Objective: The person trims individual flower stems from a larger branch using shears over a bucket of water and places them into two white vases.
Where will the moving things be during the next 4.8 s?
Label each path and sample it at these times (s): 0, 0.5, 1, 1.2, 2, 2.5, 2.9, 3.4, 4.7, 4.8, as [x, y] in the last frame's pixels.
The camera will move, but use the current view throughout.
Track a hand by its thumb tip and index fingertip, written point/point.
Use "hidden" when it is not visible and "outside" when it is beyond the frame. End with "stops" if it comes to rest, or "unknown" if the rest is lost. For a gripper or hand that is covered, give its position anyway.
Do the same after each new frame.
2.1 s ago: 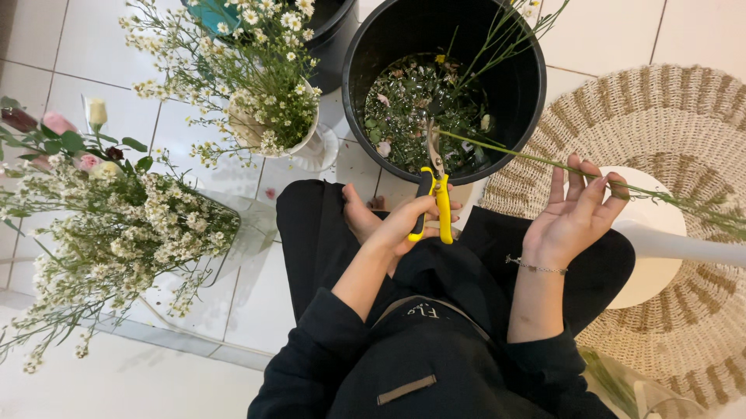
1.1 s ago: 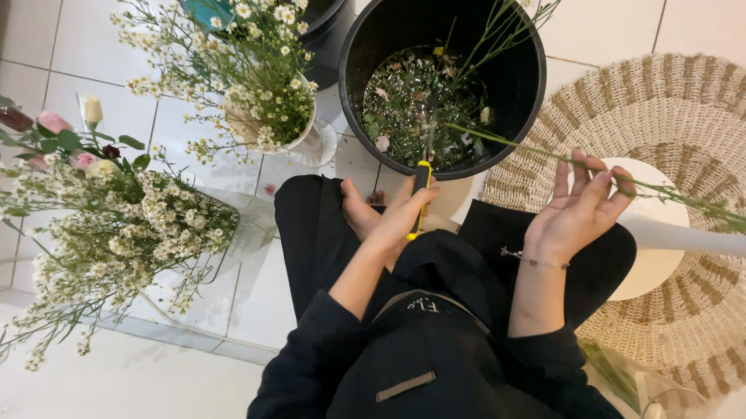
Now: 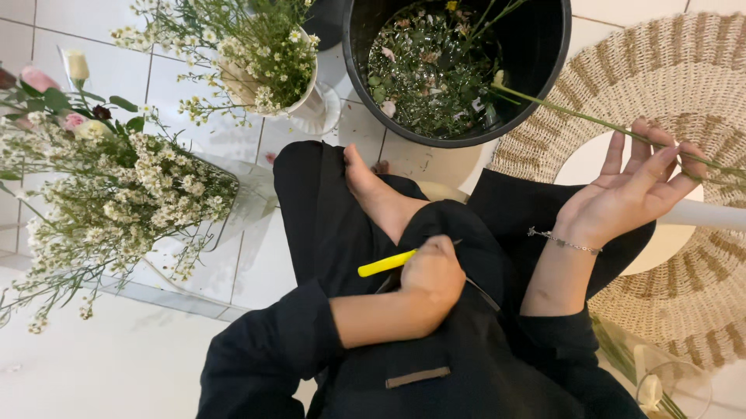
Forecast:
yellow-handled pruning shears: [408, 256] [417, 272] [426, 261] stops
long stem with white flowers: [641, 139] [575, 124] [216, 245] [108, 303] [205, 128] [283, 97] hidden hidden hidden hidden
left hand: [448, 260]/[427, 243] [471, 278]/[450, 252] [310, 208]/[275, 183] [190, 227]/[194, 229] [230, 119]/[238, 118] [295, 119]/[291, 116] [218, 258]/[214, 278] [200, 261]/[199, 263] [182, 210]/[177, 213] [187, 209]/[179, 214]
right hand: [675, 152]/[682, 151] [556, 124]/[560, 118] [286, 177]/[272, 176] [210, 196]/[204, 194] [286, 91]/[263, 59] [297, 105]/[283, 78] [293, 123]/[273, 111] [344, 137]/[335, 128] [349, 151]/[343, 144] [348, 153]/[342, 146]

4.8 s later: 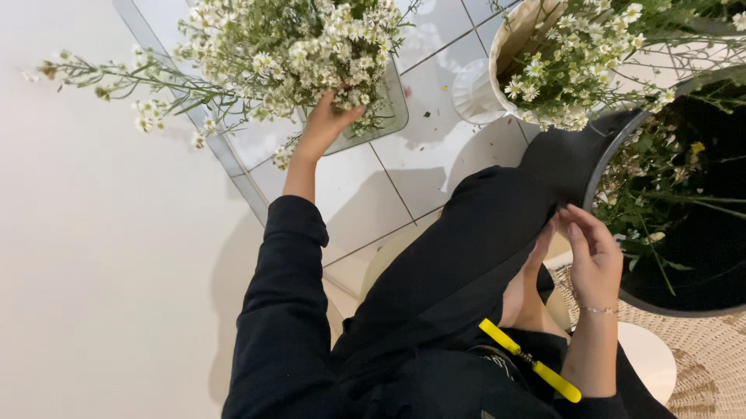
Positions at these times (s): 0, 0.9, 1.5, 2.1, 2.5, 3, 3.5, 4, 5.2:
leafy branching flower stem: hidden hidden hidden [380, 109] [359, 116] [372, 112] [378, 101] [390, 90] [413, 110]
left hand: [365, 106]/[334, 88] [355, 106]/[343, 114] [374, 91]/[375, 116] [336, 100]/[341, 115] [348, 82]/[345, 103] [333, 96]/[336, 98] [334, 101]/[328, 92] [335, 100]/[338, 98] [397, 122]/[397, 116]
right hand: [576, 225]/[570, 209] [485, 180]/[477, 168] [388, 144]/[402, 104] [404, 116]/[398, 108] [357, 149]/[354, 115] [396, 115]/[393, 107] [410, 101]/[403, 94] [426, 81]/[423, 76] [432, 124]/[430, 115]

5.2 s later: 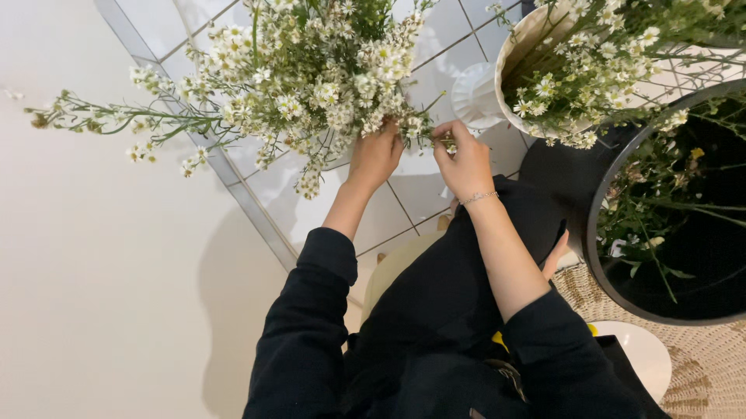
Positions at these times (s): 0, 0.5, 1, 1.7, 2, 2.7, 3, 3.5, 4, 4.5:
leafy branching flower stem: [417, 128] [408, 128] [403, 121] [401, 118] [402, 118] [406, 122] [410, 125] [431, 125] [542, 132] outside
left hand: [399, 137]/[398, 129] [392, 131]/[393, 129] [366, 118]/[370, 82] [378, 123]/[369, 99] [373, 115]/[368, 91] [351, 111]/[346, 102] [349, 108]/[348, 100] [346, 110]/[343, 103] [345, 126]/[337, 127] [432, 200]/[433, 187]
right hand: [437, 143]/[435, 133] [425, 132]/[424, 126] [431, 129]/[429, 126] [431, 116]/[422, 110] [435, 118]/[432, 113] [442, 119]/[440, 116] [448, 128]/[444, 126] [485, 117]/[481, 117] [643, 130]/[634, 126] outside

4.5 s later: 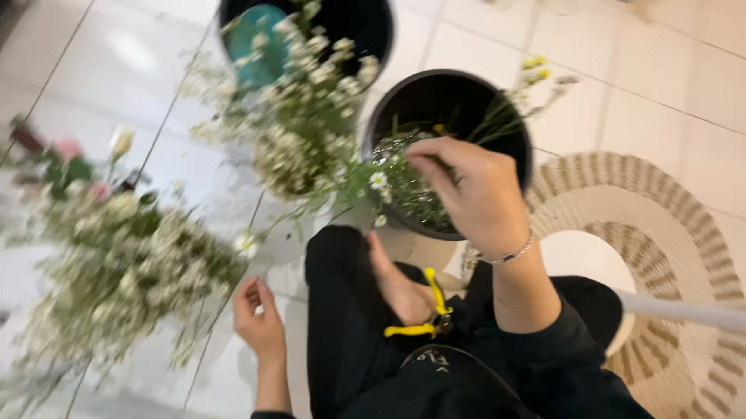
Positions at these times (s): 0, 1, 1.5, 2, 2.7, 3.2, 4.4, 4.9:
leafy branching flower stem: [344, 190] [513, 176] [536, 201] [534, 164] [534, 135] [528, 127] [504, 105] [518, 119]
left hand: [259, 288]/[254, 280] [472, 232]/[473, 216] [486, 229]/[484, 224] [516, 223]/[502, 205] [511, 210]/[508, 203] [518, 203]/[510, 197] [485, 178]/[483, 170] [488, 191]/[489, 184]
right hand: [414, 161]/[405, 156] [691, 207]/[683, 200] [668, 182]/[658, 174] [684, 153]/[674, 142] [589, 190]/[595, 172] [492, 211]/[494, 206] unknown

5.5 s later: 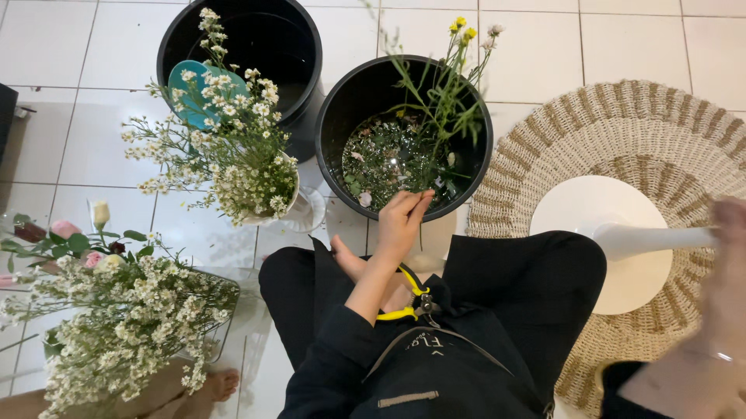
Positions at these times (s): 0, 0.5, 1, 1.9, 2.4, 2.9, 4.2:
yellow-handled pruning shears: [415, 303] [415, 303] [415, 303] [415, 303] [415, 303] [415, 303] [384, 237]
leafy branching flower stem: [441, 122] [429, 122] [425, 138] [420, 146] [418, 142] [457, 130] [549, 192]
left hand: [429, 198]/[431, 198] [432, 209]/[430, 206] [403, 161]/[391, 153] [396, 160]/[390, 156] [399, 161]/[398, 158] [359, 126]/[355, 134] [384, 251]/[396, 254]
right hand: [651, 200]/[656, 189] [423, 180]/[421, 169] [425, 191]/[422, 182] [426, 199]/[426, 192] [432, 195]/[431, 187] [453, 188]/[453, 181] [581, 189]/[585, 190]

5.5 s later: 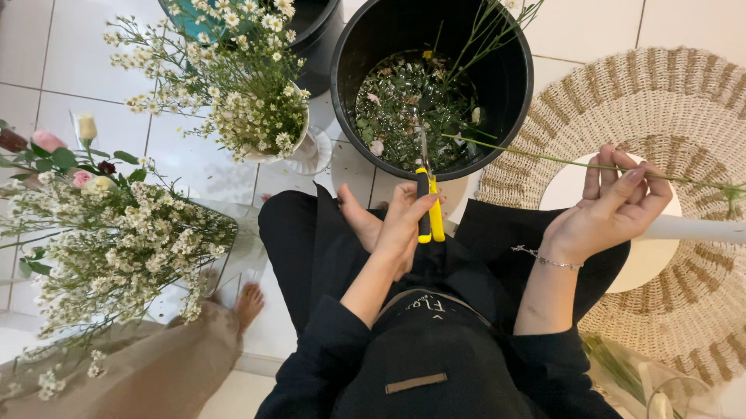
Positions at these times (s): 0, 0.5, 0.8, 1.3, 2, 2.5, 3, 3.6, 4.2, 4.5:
yellow-handled pruning shears: [428, 189] [436, 187] [437, 188] [423, 255] [401, 269] [401, 269] [401, 269] [401, 269] [401, 269] [413, 254]
leafy branching flower stem: [618, 170] [618, 171] [618, 171] [620, 166] [402, 111] [130, 320] [223, 173] hidden hidden hidden
left hand: [434, 196]/[423, 189] [443, 205]/[452, 183] [442, 203]/[452, 182] [421, 260]/[434, 265] [399, 208]/[390, 183] [172, 259]/[176, 257] [214, 180]/[225, 164] [289, 160]/[287, 157] [317, 197]/[317, 190] [399, 245]/[402, 229]
right hand: [641, 171]/[641, 170] [617, 171]/[616, 169] [613, 169]/[612, 169] [626, 164]/[628, 165] [401, 163]/[395, 160] [216, 199]/[213, 198] [289, 159]/[289, 143] [303, 168]/[298, 156] outside outside

